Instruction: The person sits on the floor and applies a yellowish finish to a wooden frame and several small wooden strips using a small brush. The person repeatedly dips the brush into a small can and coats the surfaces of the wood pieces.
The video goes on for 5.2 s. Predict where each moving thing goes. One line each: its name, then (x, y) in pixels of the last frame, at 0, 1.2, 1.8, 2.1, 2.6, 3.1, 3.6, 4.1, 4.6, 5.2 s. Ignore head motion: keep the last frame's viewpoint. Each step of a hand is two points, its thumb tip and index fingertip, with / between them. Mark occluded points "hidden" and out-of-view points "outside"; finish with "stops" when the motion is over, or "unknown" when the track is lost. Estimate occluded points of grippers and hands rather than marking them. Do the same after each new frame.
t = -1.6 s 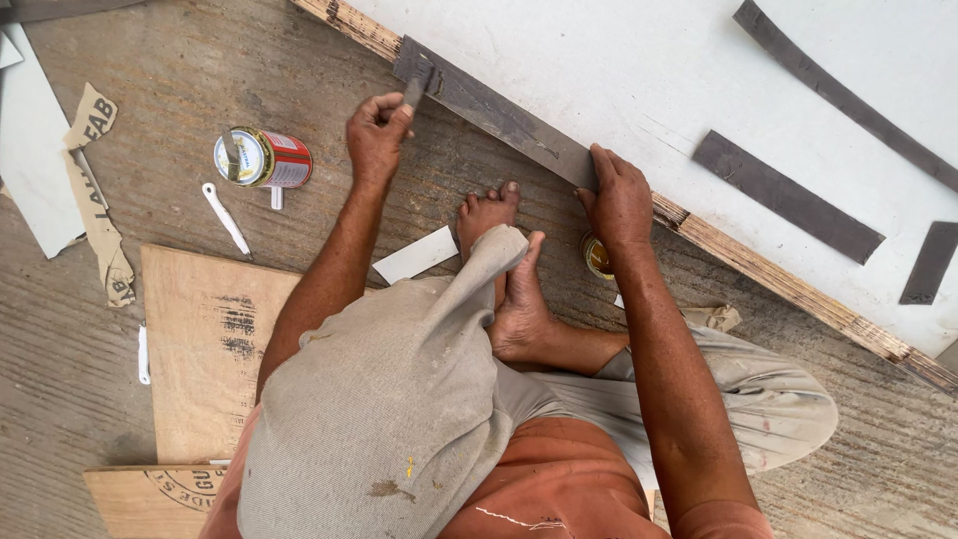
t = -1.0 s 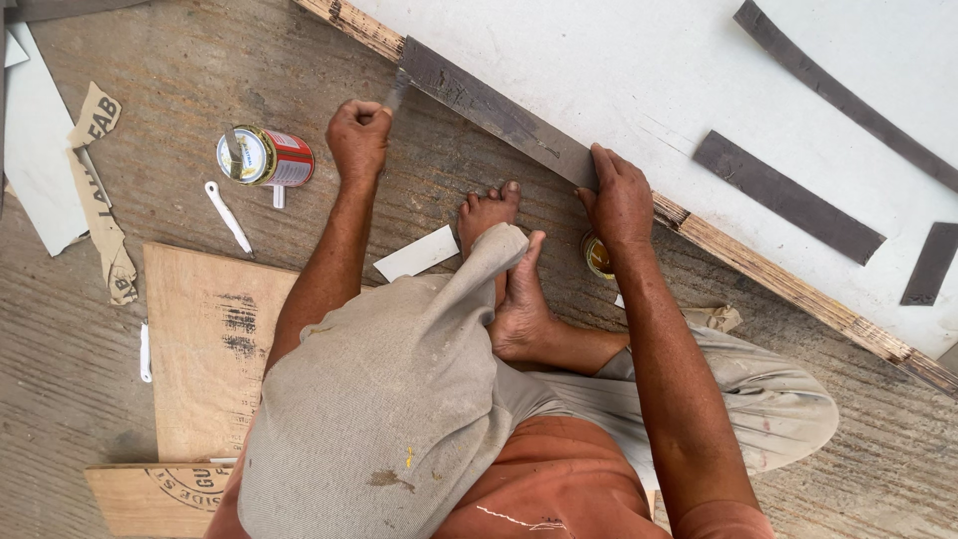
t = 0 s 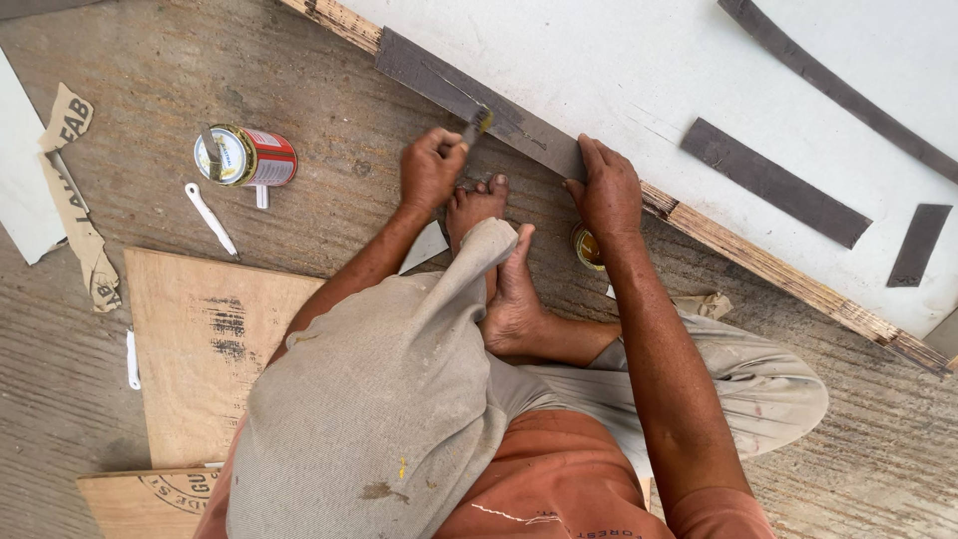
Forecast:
long dark wood-grain laminate strip: (486, 108) (486, 108) (487, 105) (487, 104) (491, 106) (489, 106) (489, 105) (489, 104) (488, 106) (465, 90)
small flat metal glue spreader: (473, 130) (388, 72) (370, 59) (362, 52) (409, 96) (365, 62) (358, 64) (371, 64) (405, 67) (509, 134)
left hand: (463, 138)/(461, 140) (388, 85)/(377, 68) (366, 70)/(359, 56) (362, 65)/(355, 50) (409, 113)/(410, 99) (366, 75)/(355, 59) (358, 70)/(348, 59) (371, 75)/(361, 59) (401, 81)/(396, 72) (496, 148)/(496, 141)

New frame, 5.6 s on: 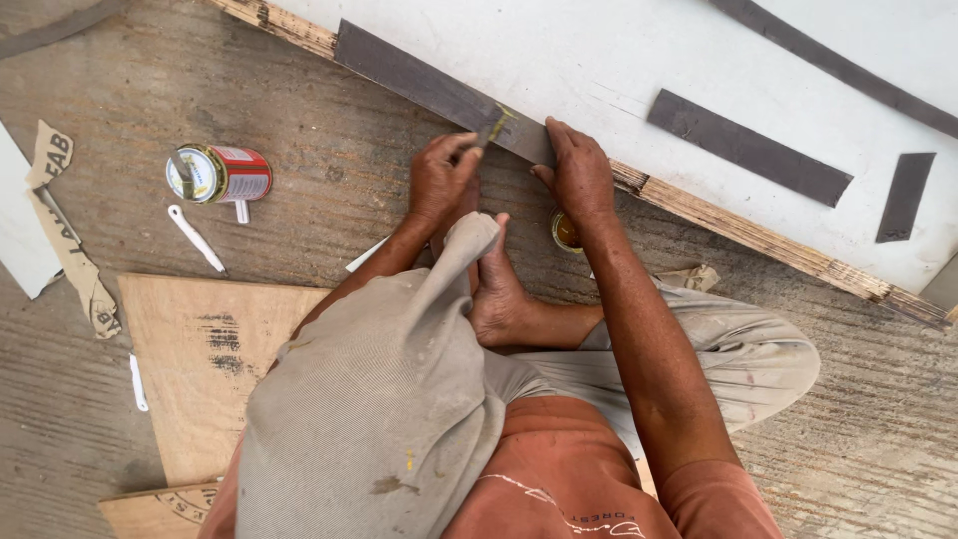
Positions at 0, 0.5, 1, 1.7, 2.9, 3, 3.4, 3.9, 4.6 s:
long dark wood-grain laminate strip: (449, 97) (462, 100) (464, 101) (465, 101) (460, 95) (464, 96) (452, 86) (453, 65) (462, 72)
small flat metal glue spreader: (489, 129) (485, 121) (484, 110) (401, 60) (529, 139) (527, 142) (503, 129) (519, 142) (479, 111)
left hand: (473, 151)/(472, 140) (463, 135)/(466, 127) (463, 132)/(474, 117) (389, 77)/(389, 65) (514, 158)/(509, 153) (513, 159)/(507, 153) (487, 147)/(483, 137) (500, 166)/(502, 159) (469, 138)/(465, 137)
right hand: (530, 176)/(550, 120) (542, 178)/(560, 124) (546, 178)/(564, 125) (550, 176)/(567, 124) (545, 180)/(579, 99) (552, 184)/(581, 104) (556, 177)/(577, 113) (548, 172)/(580, 102) (541, 174)/(578, 104)

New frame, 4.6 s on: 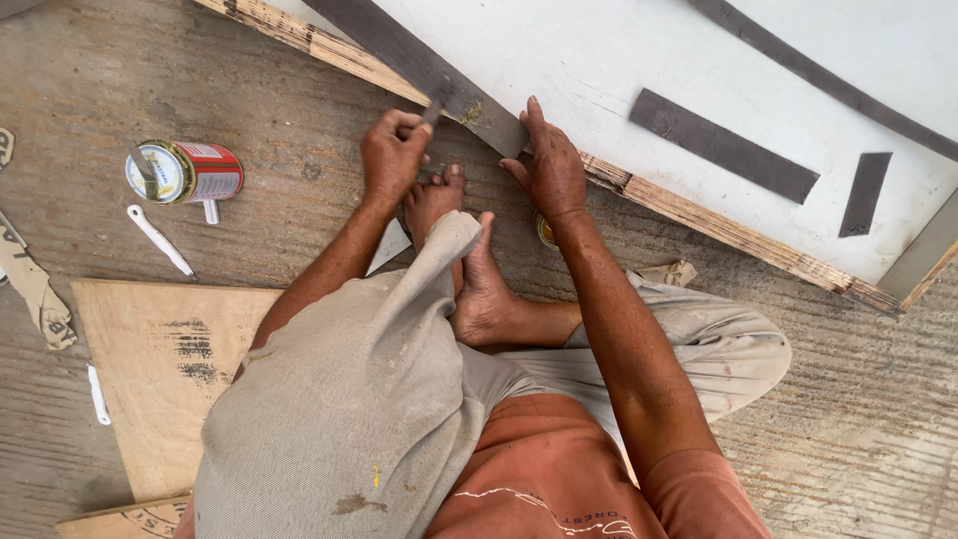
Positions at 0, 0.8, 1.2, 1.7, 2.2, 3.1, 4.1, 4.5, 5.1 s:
long dark wood-grain laminate strip: (418, 63) (413, 62) (415, 62) (406, 59) (401, 56) stops
small flat metal glue spreader: (437, 103) (469, 128) (440, 104) (479, 126) (460, 109) (457, 107) (483, 120) (441, 88) (414, 79)
left hand: (428, 131)/(424, 130) (457, 147)/(452, 151) (435, 130)/(430, 132) (464, 147)/(460, 149) (445, 131)/(440, 127) (441, 122)/(435, 119) (459, 131)/(458, 127) (424, 106)/(420, 103) (409, 97)/(407, 97)

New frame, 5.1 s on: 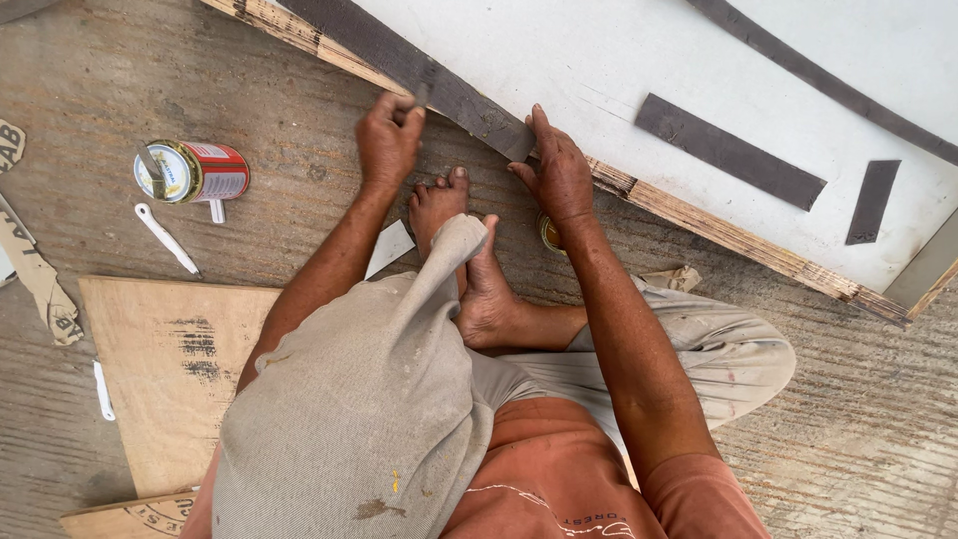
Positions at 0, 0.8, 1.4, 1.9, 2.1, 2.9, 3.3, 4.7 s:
long dark wood-grain laminate strip: (407, 64) (400, 61) (397, 59) (399, 64) (400, 63) (407, 66) (403, 64) (442, 92)
small flat metal glue spreader: (424, 87) (478, 122) (490, 121) (475, 118) (496, 138) (467, 116) (500, 142) (488, 182)
left hand: (418, 105)/(416, 104) (462, 141)/(460, 138) (472, 140)/(468, 135) (466, 140)/(461, 136) (481, 154)/(477, 150) (455, 137)/(449, 133) (486, 162)/(479, 156) (466, 196)/(467, 189)
right hand: (507, 171)/(536, 103) (501, 169)/(533, 98) (499, 168)/(530, 95) (500, 171)/(531, 99) (501, 170)/(531, 99) (505, 173)/(537, 103) (502, 171)/(534, 98) (503, 120)/(458, 133)

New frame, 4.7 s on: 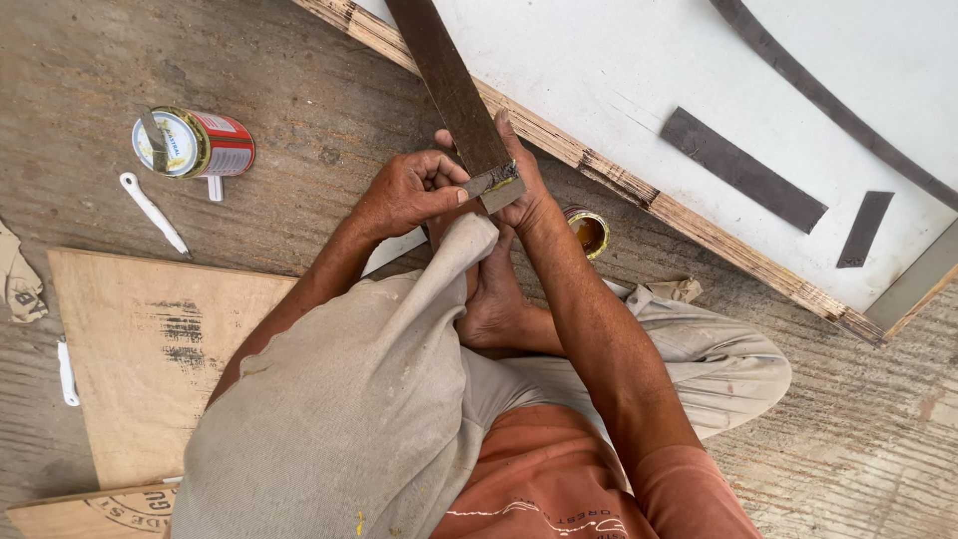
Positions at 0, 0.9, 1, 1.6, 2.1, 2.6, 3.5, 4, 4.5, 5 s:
long dark wood-grain laminate strip: (445, 78) (615, 79) (619, 81) (624, 92) (656, 97) (703, 100) (626, 131) (634, 129) (658, 128) (826, 110)
small flat metal glue spreader: (486, 180) (553, 228) (546, 247) (574, 208) (543, 231) (559, 245) (543, 238) (556, 234) (570, 227) (567, 180)
left hand: (462, 193)/(463, 186) (516, 227)/(522, 219) (515, 232)/(517, 227) (531, 212)/(536, 206) (523, 234)/(526, 225) (527, 239)/(524, 233) (515, 231)/(520, 224) (520, 236)/(522, 229) (536, 226)/(532, 216) (539, 191)/(523, 193)
right hand: (508, 116)/(457, 124) (633, 122)/(603, 105) (637, 123)/(604, 105) (637, 140)/(605, 121) (652, 142)/(623, 119) (683, 149)/(658, 118) (650, 159)/(619, 142) (657, 161)/(632, 146) (674, 157)/(645, 137) (724, 178)/(728, 132)

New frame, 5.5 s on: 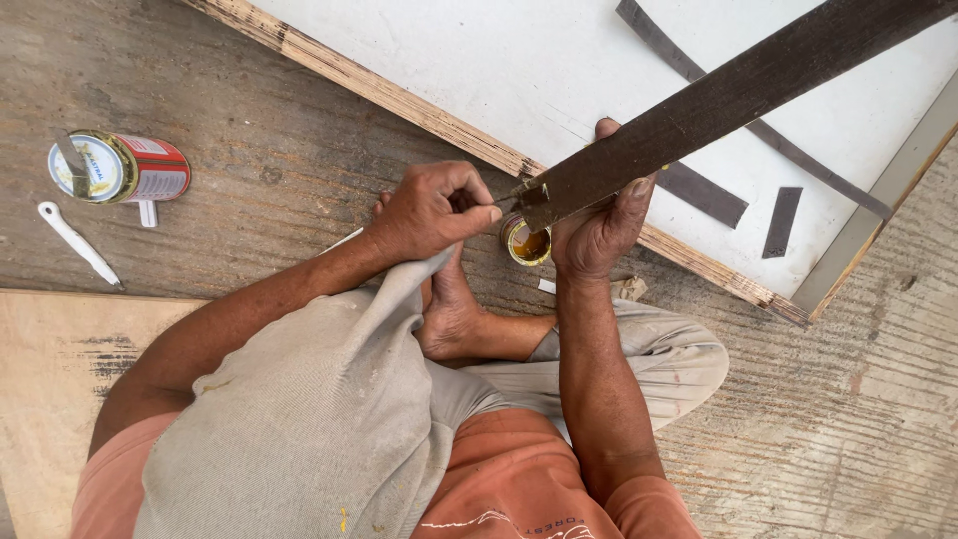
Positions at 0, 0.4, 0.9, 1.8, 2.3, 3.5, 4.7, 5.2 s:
long dark wood-grain laminate strip: (723, 102) (591, 53) (502, 29) (516, 106) stops
small flat metal glue spreader: (516, 196) (439, 154) (405, 151) (380, 137) (494, 227) (486, 214) (328, 89) (340, 97)
small open can of yellow glue: (527, 241) (527, 241) (527, 241) (527, 241) (527, 241) (484, 221) (454, 138) (479, 142)
left hand: (490, 205)/(475, 206) (430, 168)/(421, 170) (396, 172)/(387, 171) (371, 160)/(363, 149) (476, 224)/(479, 216) (480, 217)/(477, 211) (311, 103)/(307, 92) (335, 131)/(329, 113)
right hand: (641, 183)/(637, 138) (593, 96)/(565, 72) outside/(498, 2) (569, 94)/(580, 69) (519, 287)/(567, 235) (488, 232)/(507, 179) (477, 162)/(502, 95) (494, 173)/(521, 104)

